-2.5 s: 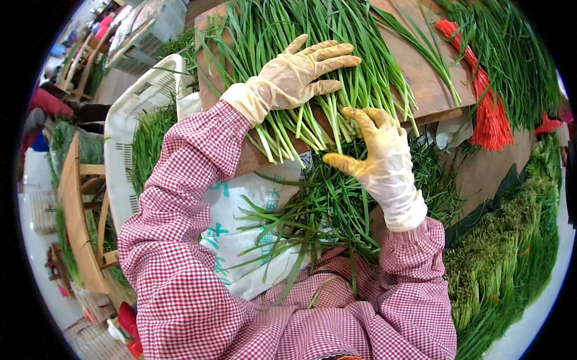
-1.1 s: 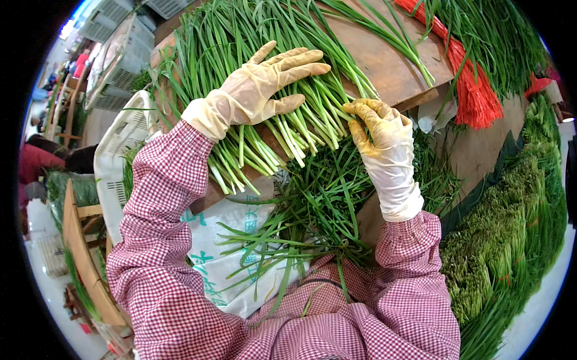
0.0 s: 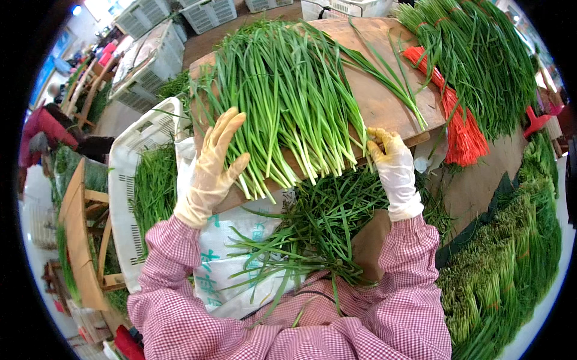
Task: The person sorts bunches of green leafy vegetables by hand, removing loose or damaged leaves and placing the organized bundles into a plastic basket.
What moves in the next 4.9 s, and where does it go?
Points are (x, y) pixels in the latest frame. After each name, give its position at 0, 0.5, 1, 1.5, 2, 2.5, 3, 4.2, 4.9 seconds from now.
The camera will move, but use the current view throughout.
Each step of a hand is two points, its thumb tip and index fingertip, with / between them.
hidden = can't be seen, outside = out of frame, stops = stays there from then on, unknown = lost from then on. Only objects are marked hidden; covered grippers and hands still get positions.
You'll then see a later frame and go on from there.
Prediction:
bunch of trimmed garlic chives: (281, 103) (276, 104) (310, 90) (323, 95) (323, 95) (323, 95) (319, 93) (306, 189) (309, 210)
few loose chive stalks: (389, 83) (389, 83) (389, 83) (400, 85) (383, 102) (390, 108) hidden hidden hidden
left hand: (251, 157)/(241, 116) (247, 143)/(216, 116) (309, 126)/(286, 92) (296, 129)/(275, 98) (300, 133)/(280, 106) (285, 147)/(271, 115) (302, 104)/(272, 91) (313, 254)/(287, 210) (294, 248)/(296, 217)
right hand: (368, 145)/(372, 131) (351, 127)/(362, 108) (356, 126)/(354, 108) (411, 109)/(421, 98) (394, 131)/(399, 111) (316, 210)/(319, 203) (348, 89)/(370, 85) (343, 228)/(321, 215) (328, 250)/(323, 232)

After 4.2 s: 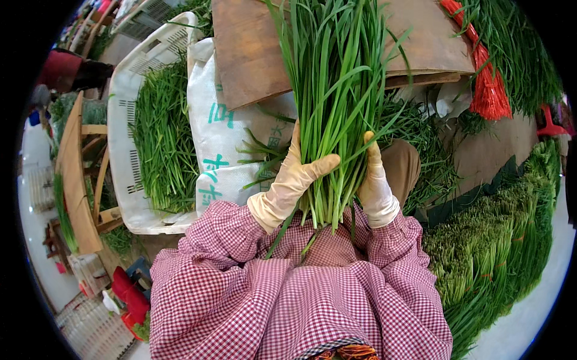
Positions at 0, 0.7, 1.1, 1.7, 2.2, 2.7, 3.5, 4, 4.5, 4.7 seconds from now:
bunch of trimmed garlic chives: (334, 94) (335, 117) (339, 92) (367, 23) outside outside (402, 19) stops
left hand: (338, 162)/(309, 116) (318, 151)/(319, 123) (336, 143)/(336, 115) (394, 115)/(372, 28) (365, 9)/outside outside (385, 0)/outside (433, 36)/(454, 31) (426, 40)/(435, 34) (435, 41)/(447, 29)
right hand: (373, 136)/(346, 126) (351, 162)/(344, 145) (343, 156)/(339, 136) (357, 114)/(361, 63) (347, 18)/outside outside (421, 5)/(445, 1) (413, 65)/(424, 73) (479, 91)/(479, 85) (472, 61)/(469, 58)

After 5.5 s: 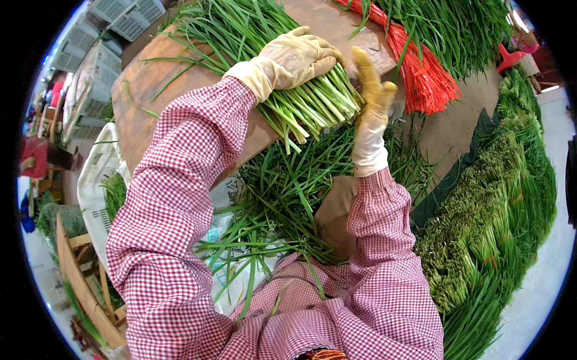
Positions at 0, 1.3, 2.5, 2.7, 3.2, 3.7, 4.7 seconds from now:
bunch of trimmed garlic chives: (275, 58) (248, 35) (249, 35) (231, 45) stops
stray chive leaf: (147, 111) (147, 111) (157, 112) (165, 157) hidden hidden hidden
left hand: (330, 62)/(334, 57) (309, 69)/(274, 52) (160, 94)/(153, 78) (230, 203)/(227, 168) (161, 291)/(153, 276) (174, 281)/(155, 278) (152, 284)/(152, 279)
right hand: (398, 85)/(357, 52) (314, 54)/(328, 42) (314, 93)/(337, 39) (312, 84)/(327, 41) (322, 22)/(334, 4) (199, 264)/(194, 251) (182, 259)/(185, 250)

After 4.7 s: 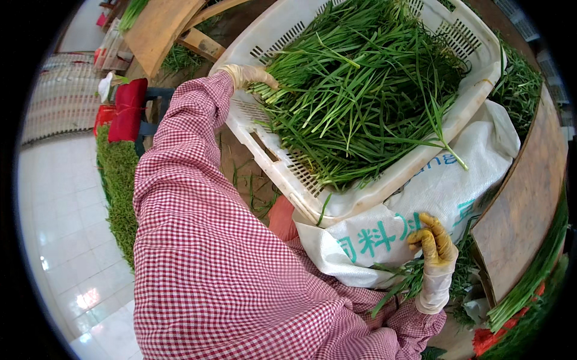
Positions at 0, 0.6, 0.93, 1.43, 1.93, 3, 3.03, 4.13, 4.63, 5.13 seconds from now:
bunch of untrimmed garlic chives: (311, 63) (308, 71) (307, 73) (304, 68) (316, 65) (348, 54) (349, 54) (384, 49) (386, 51) (369, 52)
left hand: (278, 91)/(272, 80) (295, 102)/(282, 83) (295, 104)/(292, 96) (295, 90)/(295, 93) (293, 83)/(296, 88) (333, 65)/(330, 74) (332, 63)/(330, 73) (327, 42)/(335, 55) (345, 70)/(338, 77) (342, 116)/(321, 79)
right hand: (426, 234)/(423, 219) (350, 125)/(369, 135) (354, 128)/(367, 139) (335, 105)/(337, 120) (330, 101)/(330, 116) (346, 80)/(331, 91) (346, 81)/(331, 91) (339, 65)/(317, 78) (363, 61)/(338, 74) (337, 74)/(331, 79)

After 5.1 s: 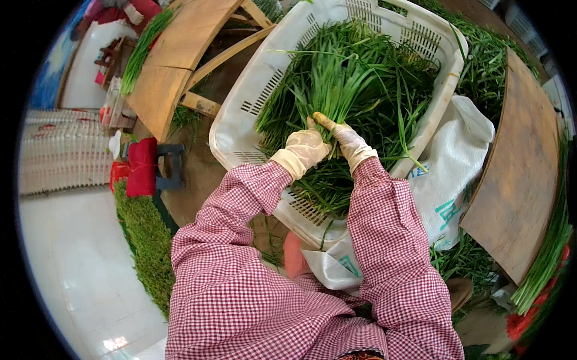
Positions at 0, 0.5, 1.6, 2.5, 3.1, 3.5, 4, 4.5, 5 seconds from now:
bunch of untrimmed garlic chives: (332, 90) (338, 90) (343, 17) (427, 54) (523, 238) (460, 252) (448, 251) (450, 238) (451, 239)
left hand: (330, 148)/(306, 118) (330, 135)/(312, 106) (290, 148)/(287, 123) (312, 130)/(320, 119) (469, 285)/(492, 247) (439, 258)/(447, 249) (411, 238)/(430, 235) (409, 248)/(426, 240) (409, 243)/(427, 244)
right hand: (317, 112)/(315, 117) (341, 105)/(333, 109) (432, 36)/(364, 36) (503, 105)/(442, 85) (466, 313)/(483, 277) (433, 308)/(451, 281) (425, 304)/(416, 286) (416, 301)/(406, 281) (453, 286)/(438, 265)

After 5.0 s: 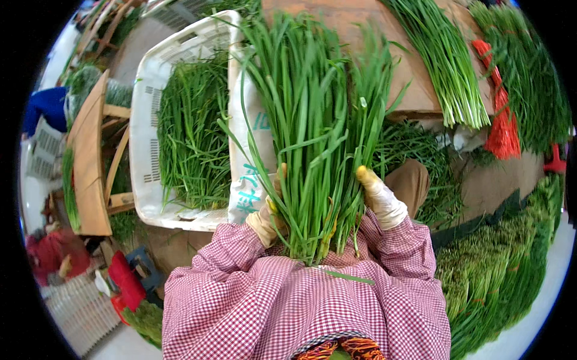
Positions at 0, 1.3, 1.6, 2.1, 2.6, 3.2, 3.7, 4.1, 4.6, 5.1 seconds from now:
bunch of untrimmed garlic chives: (316, 139) (323, 138) (328, 134) (327, 139) outside outside outside outside outside outside
left hand: (274, 171)/(305, 161) (289, 167)/(310, 167) (297, 132)/(315, 133) (316, 112)/(327, 120) unknown
right hand: (359, 170)/(340, 168) (356, 169)/(351, 160) (372, 146)/(361, 146) (329, 128)/(323, 116) unknown

